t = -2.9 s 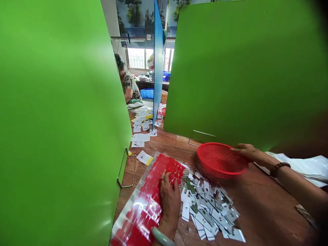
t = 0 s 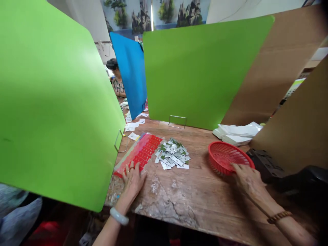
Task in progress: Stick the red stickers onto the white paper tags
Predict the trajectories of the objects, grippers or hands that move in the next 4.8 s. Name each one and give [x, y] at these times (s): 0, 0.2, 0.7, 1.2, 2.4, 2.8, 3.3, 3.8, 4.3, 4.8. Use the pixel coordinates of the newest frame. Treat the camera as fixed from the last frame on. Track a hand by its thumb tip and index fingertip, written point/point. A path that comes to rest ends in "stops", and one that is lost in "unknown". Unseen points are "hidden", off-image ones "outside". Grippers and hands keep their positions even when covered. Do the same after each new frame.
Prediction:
clear sheet of red stickers: [139, 155] [139, 155] [140, 158] [139, 153] [169, 192] [170, 191] stops
white paper tag: hidden hidden hidden hidden hidden hidden hidden [183, 161] [184, 160] [186, 183]
left hand: [143, 172]/[138, 164] [141, 178]/[137, 170] [136, 181]/[137, 176] [131, 181]/[133, 176] [128, 204]/[131, 199] [162, 201]/[165, 196] [171, 205]/[176, 201] [172, 206]/[177, 201] [173, 205]/[177, 201] [183, 183]/[183, 185]
right hand: [236, 173]/[230, 168] [208, 162]/[205, 155] [157, 140]/[158, 137] [156, 129]/[157, 131] [211, 195]/[210, 194] [213, 182]/[209, 181] [183, 165]/[183, 164] [184, 164]/[182, 160] [186, 162]/[189, 162] [192, 186]/[193, 188]

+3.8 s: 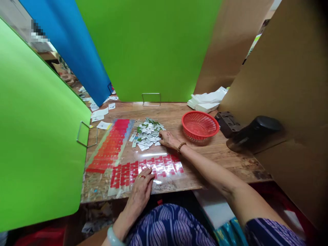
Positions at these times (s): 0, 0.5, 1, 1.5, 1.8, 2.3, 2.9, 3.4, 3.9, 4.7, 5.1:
white paper tag: [160, 139] [159, 137] [160, 159] [161, 164] [168, 168] [163, 156] [169, 149] [168, 148] [168, 148] [165, 155] [166, 167]
small red sticker: hidden hidden hidden hidden hidden hidden hidden hidden [175, 154] [177, 158] [171, 166]
left hand: [151, 182]/[155, 176] [152, 181]/[155, 176] [156, 160]/[158, 161] [159, 163]/[159, 165] [164, 166]/[166, 167] [165, 156]/[162, 155] [171, 148]/[169, 147] [170, 149]/[167, 147] [170, 149]/[167, 147] [169, 159]/[166, 153] [169, 170]/[167, 162]
right hand: [161, 141]/[159, 138] [162, 138]/[165, 138] [165, 160]/[168, 161] [168, 164]/[168, 163] [175, 168]/[173, 172] [183, 157]/[180, 156] [178, 154]/[177, 156] [179, 155]/[177, 156] [179, 154]/[177, 157] [182, 158]/[184, 160] [177, 165]/[178, 167]

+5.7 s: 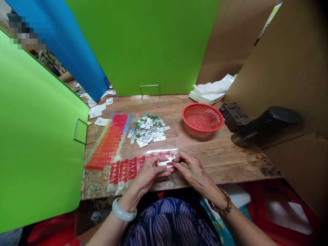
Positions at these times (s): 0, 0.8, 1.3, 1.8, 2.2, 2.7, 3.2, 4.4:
white paper tag: [165, 164] [165, 164] [163, 163] [162, 163] [161, 163] [159, 163] [158, 163] [168, 157]
small red sticker: [170, 165] [170, 165] [169, 164] [169, 165] [168, 164] [165, 165] [164, 164] [173, 157]
left hand: [169, 168]/[168, 160] [172, 166]/[167, 162] [169, 164]/[166, 160] [169, 165]/[165, 161] [167, 166]/[164, 162] [164, 167]/[162, 162] [165, 167]/[160, 162] [164, 161]/[162, 157]
right hand: [177, 164]/[176, 166] [175, 165]/[176, 167] [176, 164]/[175, 166] [176, 163]/[174, 165] [176, 162]/[174, 165] [173, 162]/[171, 165] [170, 161]/[168, 164] [176, 153]/[177, 154]

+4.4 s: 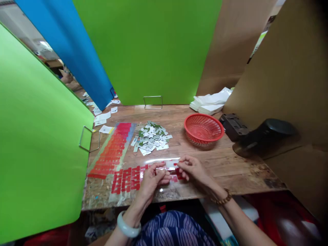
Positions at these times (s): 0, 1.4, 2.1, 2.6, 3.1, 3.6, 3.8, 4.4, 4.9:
white paper tag: [171, 166] [197, 130] stops
white paper tag: hidden [162, 162] [171, 161] [172, 158] [171, 158] [172, 157] [172, 157] [172, 157] [168, 172]
left hand: [168, 170]/[165, 166] [163, 162]/[167, 165] [172, 160]/[171, 160] [174, 159]/[173, 158] [174, 158]/[173, 156] [174, 157]/[172, 156] [173, 158]/[172, 155] [174, 159]/[173, 156] [171, 175]/[172, 168]
right hand: [179, 162]/[181, 163] [167, 163]/[167, 168] [185, 168]/[182, 168] [186, 168]/[182, 169] [185, 168]/[183, 169] [185, 172]/[183, 177] [185, 172]/[182, 175] [187, 169]/[188, 172] [180, 170]/[181, 172]

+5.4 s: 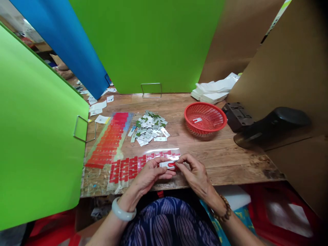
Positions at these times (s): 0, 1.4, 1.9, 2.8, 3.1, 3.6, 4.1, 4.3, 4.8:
left hand: [170, 169]/[171, 161] [170, 168]/[171, 159] [171, 167]/[172, 159] [173, 163]/[169, 159] [173, 163]/[170, 159] [173, 163]/[169, 159] [171, 165]/[171, 160] stops
right hand: [179, 163]/[178, 166] [178, 162]/[179, 164] [179, 162]/[179, 164] [178, 162]/[179, 164] [177, 161]/[177, 163] [177, 160]/[176, 163] [179, 161]/[176, 159] [181, 158]/[179, 157] [172, 156]/[173, 165]

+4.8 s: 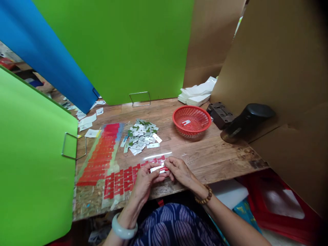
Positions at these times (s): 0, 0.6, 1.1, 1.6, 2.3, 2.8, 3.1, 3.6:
white paper tag: [158, 169] [162, 170] [184, 123] stops
white paper tag: hidden hidden [155, 138] [155, 138] [161, 163] [166, 159] stops
small red sticker: [164, 169] [168, 169] [187, 120] stops
left hand: [163, 169]/[160, 165] [164, 169]/[162, 165] [162, 169]/[163, 166] [160, 166]/[159, 164] [165, 160]/[163, 160] [168, 158]/[166, 158] stops
right hand: [164, 161]/[166, 170] [165, 172]/[169, 169] [163, 139]/[164, 141] [159, 138]/[161, 138] [182, 173]/[181, 174] [181, 171]/[179, 173] [181, 172]/[181, 174] [181, 174]/[179, 176]

